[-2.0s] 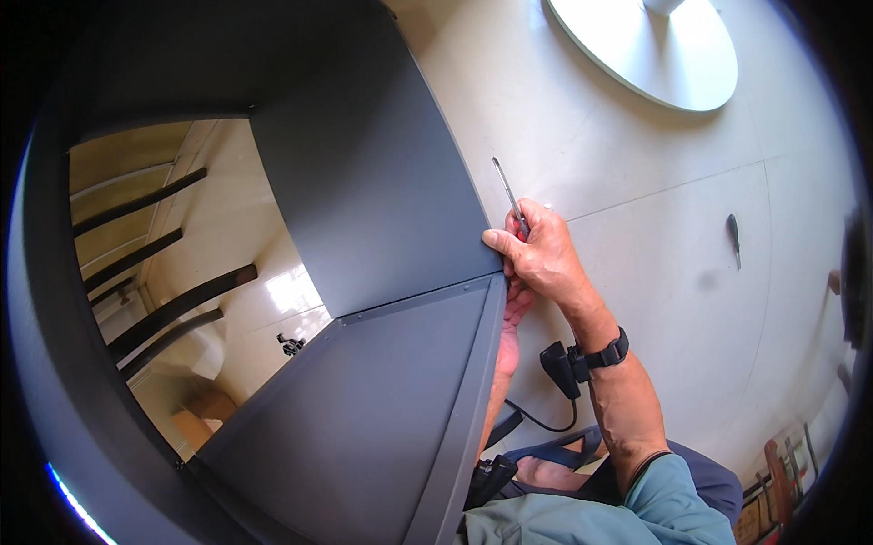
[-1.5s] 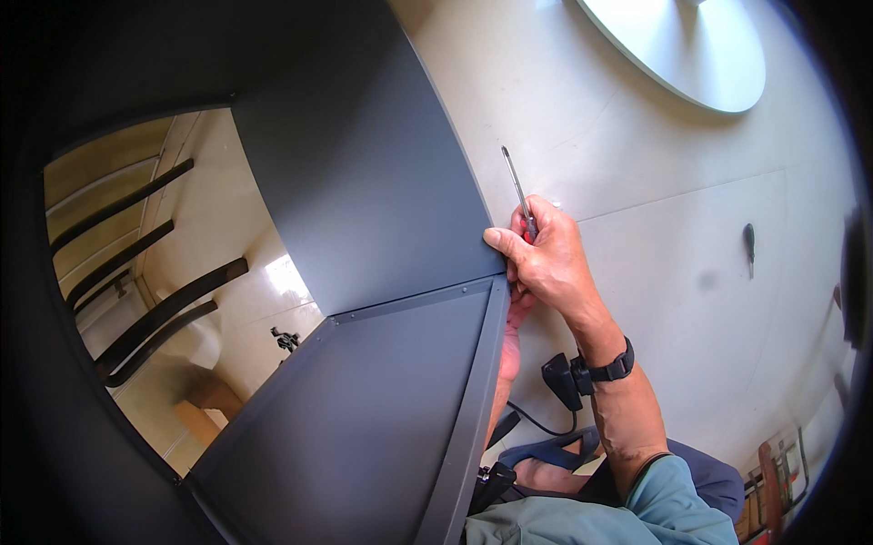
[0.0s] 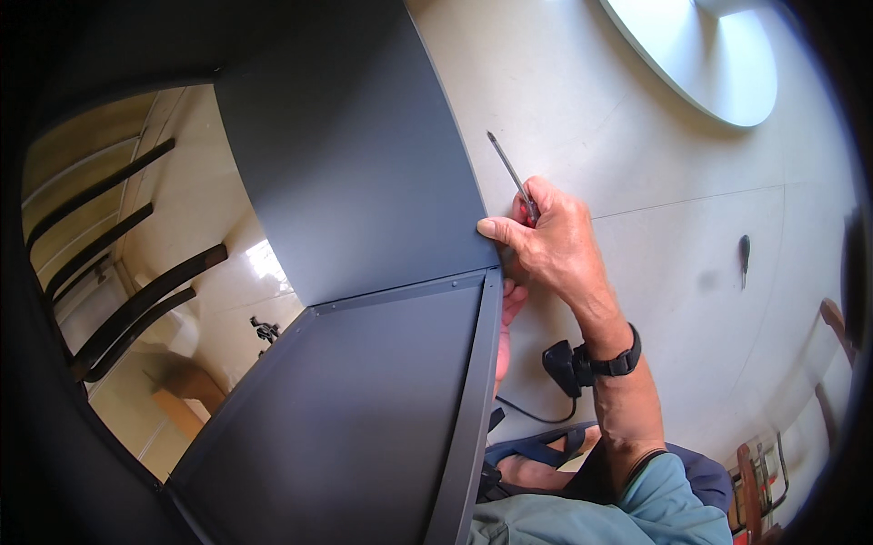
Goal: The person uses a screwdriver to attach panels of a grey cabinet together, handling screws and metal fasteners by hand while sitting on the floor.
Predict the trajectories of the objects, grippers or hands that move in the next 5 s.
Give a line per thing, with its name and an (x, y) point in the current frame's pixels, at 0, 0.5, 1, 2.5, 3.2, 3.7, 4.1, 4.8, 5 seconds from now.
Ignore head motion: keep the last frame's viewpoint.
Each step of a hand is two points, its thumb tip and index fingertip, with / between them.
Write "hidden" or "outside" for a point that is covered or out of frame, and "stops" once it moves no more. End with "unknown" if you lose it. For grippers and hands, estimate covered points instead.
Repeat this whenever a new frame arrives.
red-handled screwdriver: (522, 191) (499, 181) (496, 184) (493, 197) stops
right hand: (494, 221)/(527, 225) (485, 230)/(522, 212) (483, 229)/(518, 216) (478, 226)/(490, 232) stops

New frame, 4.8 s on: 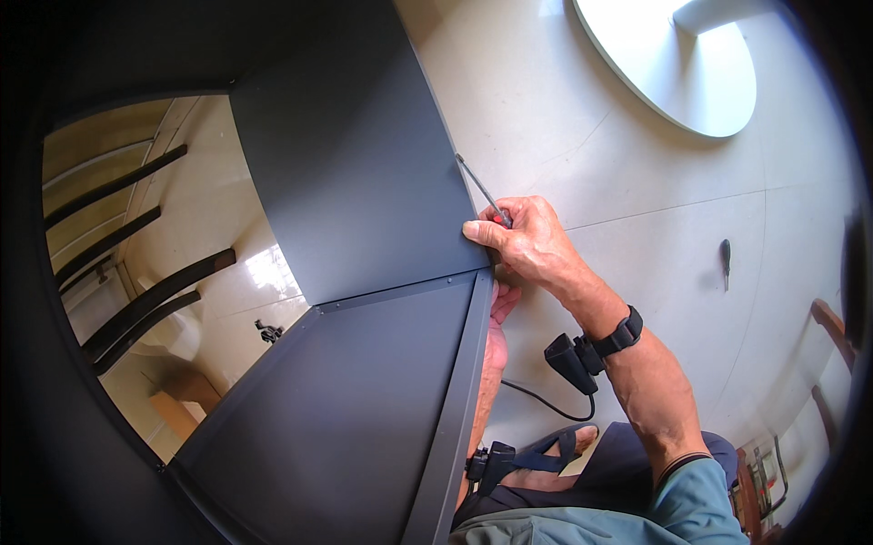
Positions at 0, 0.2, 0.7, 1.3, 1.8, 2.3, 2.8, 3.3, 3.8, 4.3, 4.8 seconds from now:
grey metal cabinet: (311, 266) (313, 266) (313, 266) (312, 266) (312, 266) (311, 265) (312, 265) (311, 264) (311, 265) (306, 264) (277, 226)
left hand: (490, 282)/(483, 273) (491, 281)/(484, 272) (481, 286)/(480, 274) (483, 281)/(479, 274) (484, 281)/(479, 269) (486, 286)/(482, 269) (489, 286)/(485, 270) (488, 283)/(482, 266) (488, 276)/(488, 263) (486, 268)/(475, 254) (487, 264)/(486, 262)

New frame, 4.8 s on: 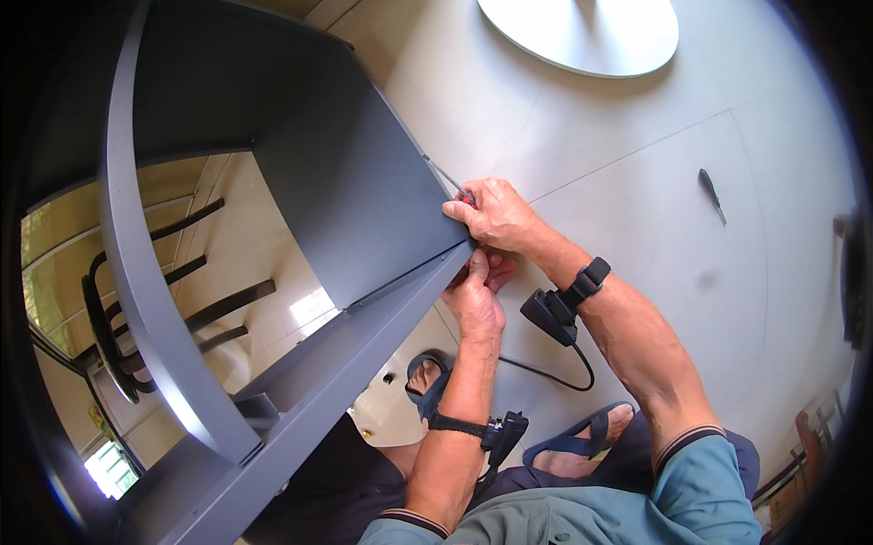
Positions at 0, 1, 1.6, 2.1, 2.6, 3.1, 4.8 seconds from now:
grey metal cabinet: (300, 238) (273, 255) (265, 241) (235, 241) (204, 184) (277, 133) (200, 188)
red-handled screwdriver: (457, 187) (464, 184) (461, 187) (454, 181) (465, 168) hidden (465, 155)
left hand: (478, 250)/(478, 249) (487, 240)/(483, 246) (483, 241)/(480, 245) (479, 236)/(474, 236) (494, 227)/(482, 226) (500, 228)/(494, 236) unknown
right hand: (450, 207)/(472, 214) (453, 207)/(470, 211) (454, 209)/(470, 211) (446, 203)/(458, 201) (471, 207)/(461, 193) (486, 204)/(486, 199) (455, 171)/(459, 188)

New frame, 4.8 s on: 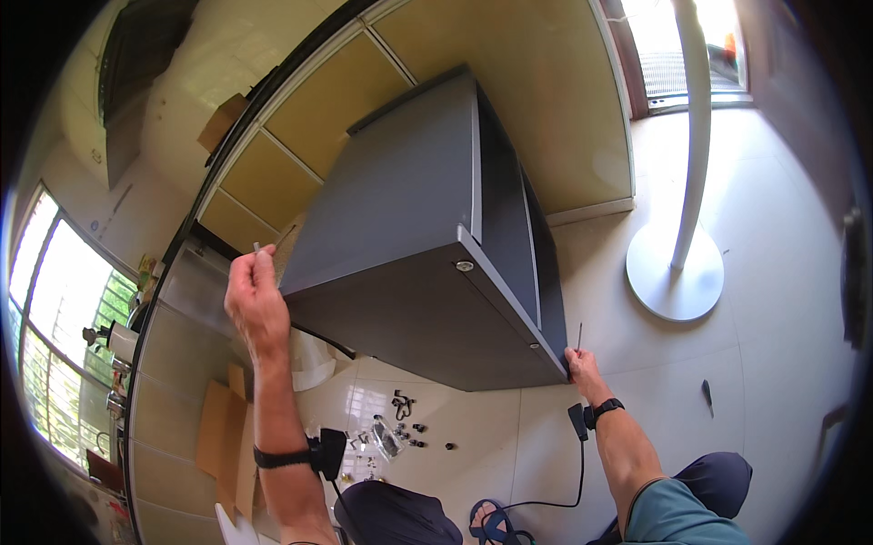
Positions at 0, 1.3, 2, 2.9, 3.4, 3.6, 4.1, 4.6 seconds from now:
grey metal cabinet: (430, 259) (445, 279) (506, 279) (488, 327) (498, 324) (500, 320) (509, 317) (508, 312)
red-handled screwdriver: (578, 345) (601, 351) (663, 325) (637, 323) (591, 340) (597, 335) (600, 334) (561, 293)
left hand: (258, 253)/(268, 257) (274, 243)/(291, 244) (279, 256)/(285, 263) (393, 399)/(395, 391) (411, 390)/(421, 387) (403, 385)/(414, 379) (410, 385)/(422, 382) (307, 388)/(317, 381)
right hand: (568, 351)/(564, 362) (589, 347)/(574, 360) (649, 331)/(634, 332) (623, 326)/(623, 348) (580, 340)/(592, 360) (584, 336)/(594, 357) (590, 334)/(599, 352) (574, 305)/(585, 308)

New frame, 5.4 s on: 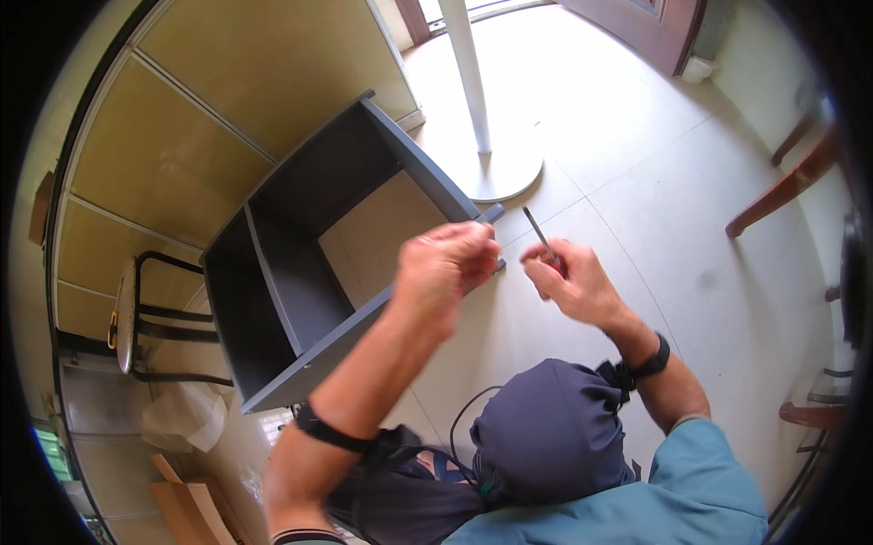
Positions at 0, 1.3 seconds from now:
red-handled screwdriver: (544, 243) (532, 280)
small silver screw: (475, 226) (498, 240)
left hand: (477, 226)/(486, 230) (499, 247)/(510, 245)
right hand: (533, 259)/(530, 267) (536, 295)/(544, 308)

